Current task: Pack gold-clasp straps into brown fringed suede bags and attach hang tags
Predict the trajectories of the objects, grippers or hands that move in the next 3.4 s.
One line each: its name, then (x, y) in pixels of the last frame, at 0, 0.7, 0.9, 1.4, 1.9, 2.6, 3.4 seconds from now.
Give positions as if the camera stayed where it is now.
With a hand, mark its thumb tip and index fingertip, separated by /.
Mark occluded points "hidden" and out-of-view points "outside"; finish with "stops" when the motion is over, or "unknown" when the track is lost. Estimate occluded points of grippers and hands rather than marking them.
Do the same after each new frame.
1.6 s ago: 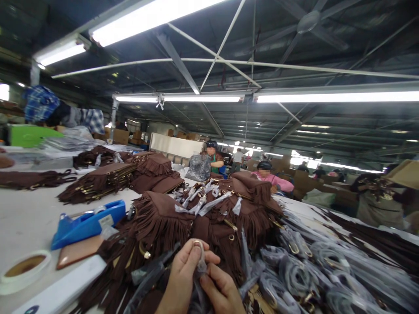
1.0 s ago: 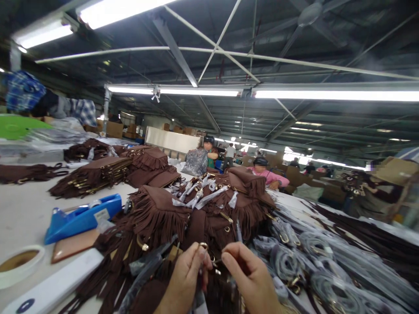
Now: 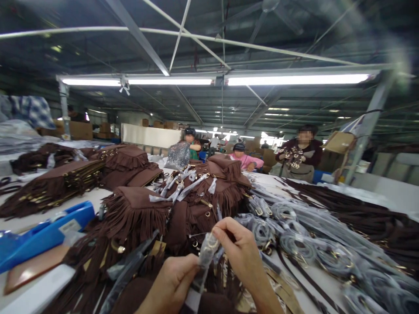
plastic-wrapped strap with gold clasp: (202, 272) (208, 270) (204, 269) (203, 265) (195, 267) (204, 276) (176, 292)
left hand: (199, 265)/(204, 284) (205, 264)/(196, 282) (204, 252)/(208, 248) (206, 256)/(207, 273) (201, 250)/(204, 259) (209, 272)/(215, 277) (183, 241)/(183, 261)
right hand: (216, 228)/(217, 239) (223, 224)/(223, 237) (217, 226)/(217, 240) (212, 225)/(212, 234) (241, 215)/(235, 225) (231, 242)/(219, 268) (224, 233)/(212, 250)

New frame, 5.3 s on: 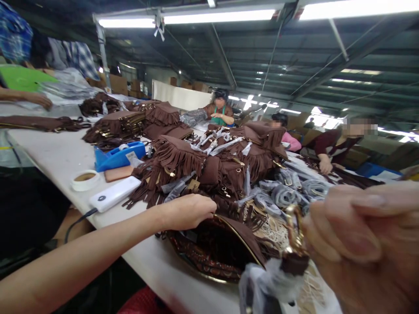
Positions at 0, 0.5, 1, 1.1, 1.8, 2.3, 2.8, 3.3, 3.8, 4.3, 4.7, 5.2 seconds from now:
plastic-wrapped strap with gold clasp: (272, 281) (222, 254) (212, 237) (210, 238) (211, 243) (212, 247) (211, 250) (209, 251) (203, 247) (207, 238) (211, 239) (212, 237)
brown fringed suede bag: (216, 244) (216, 234) (212, 230) (208, 231) (203, 233) (203, 231) (203, 233) (204, 234) (211, 229) (227, 224) (222, 216) (222, 216)
left hand: (210, 217)/(208, 222) (209, 204)/(209, 213) (204, 191)/(198, 198) (199, 197)/(195, 202) (169, 223)/(177, 223) (176, 223)/(178, 222) (181, 223)/(184, 226) (181, 223)/(185, 229) (187, 204)/(189, 208) (199, 210)/(200, 202) (205, 206)/(205, 213) (210, 220)/(209, 234)
right hand: (364, 203)/(342, 209) (222, 274)/(211, 279) (214, 222)/(206, 226) (209, 219)/(204, 224) (199, 220)/(198, 227) (197, 223)/(198, 231) (192, 228)/(191, 235) (190, 230)/(189, 236) (186, 213)/(186, 219) (201, 198)/(201, 206) (220, 187)/(210, 186) (222, 185)/(210, 188)

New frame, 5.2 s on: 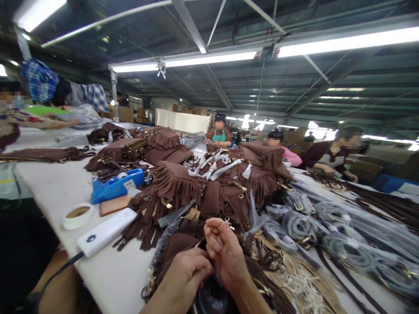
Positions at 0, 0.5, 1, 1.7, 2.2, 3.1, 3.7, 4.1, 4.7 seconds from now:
plastic-wrapped strap with gold clasp: (213, 297) (206, 283) (205, 291) (204, 293) (204, 294) (201, 295) (200, 294) (198, 293) (200, 300)
brown fringed suede bag: (223, 281) (223, 281) (223, 281) (223, 281) (223, 281) (223, 281) (223, 281) (203, 267) (210, 270)
left hand: (210, 269)/(209, 290) (200, 256)/(201, 266) (200, 260)/(200, 272) (196, 256)/(196, 258) (194, 252)/(193, 267) (190, 251)/(188, 267) (187, 252)/(190, 266) (186, 255)/(187, 270) (184, 253)/(193, 257)
right hand: (221, 222)/(209, 225) (203, 233)/(197, 239) (198, 242)/(193, 248) (199, 238)/(197, 247) (196, 245)/(193, 252) (194, 251)/(190, 262) (194, 250)/(192, 259) (196, 252)/(195, 266) (196, 250)/(191, 261)

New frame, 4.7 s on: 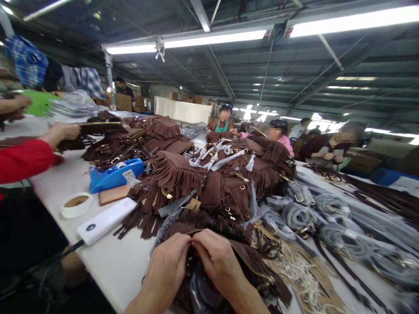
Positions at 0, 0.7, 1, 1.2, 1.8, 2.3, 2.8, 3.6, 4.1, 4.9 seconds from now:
brown fringed suede bag: (216, 266) (218, 280) (212, 269) (209, 276) (204, 281) (208, 273) (209, 278) (205, 273) (208, 281) (207, 279)
left hand: (187, 242)/(196, 247) (163, 268)/(174, 252) (157, 279)/(171, 269) (157, 278)/(167, 275) (150, 275)/(165, 261) (214, 300)/(247, 281) outside/(260, 303) outside outside outside
right hand: (198, 240)/(193, 250) outside/(207, 279) (245, 281)/(233, 270) (232, 291)/(223, 263) (256, 295)/(244, 277) outside/(280, 294) outside/(303, 310) outside outside outside

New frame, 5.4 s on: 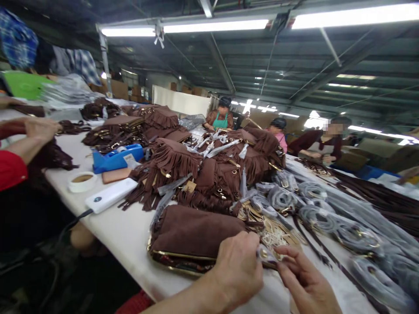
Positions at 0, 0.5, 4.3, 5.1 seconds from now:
brown fringed suede bag: (196, 237) (193, 234) hidden (200, 168)
brown fringed suede bag: hidden hidden (246, 129) (232, 159)
left hand: (256, 267)/(261, 261) (236, 258)/(243, 252) unknown
right hand: (274, 263)/(273, 255) (267, 256)/(269, 250) (252, 128)/(254, 130) (209, 193)/(205, 192)

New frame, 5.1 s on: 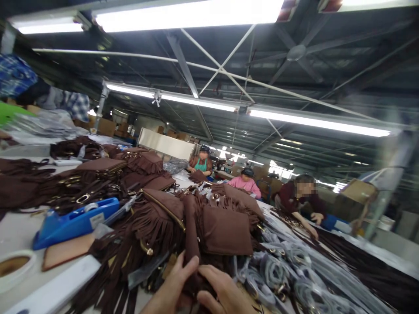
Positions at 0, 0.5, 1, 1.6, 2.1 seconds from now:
brown fringed suede bag: (191, 240) (202, 236) (220, 222) (225, 229) (233, 240)
brown fringed suede bag: (226, 229) (225, 214) (267, 201) (235, 273) outside
left hand: (195, 257)/(194, 253) (205, 249)/(206, 248) (216, 225)/(214, 226) (166, 234)/(167, 225) (169, 274)/(168, 268)
right hand: (204, 283)/(198, 279) (242, 231)/(233, 220) (279, 182)/(274, 182) (263, 275)/(242, 258) outside

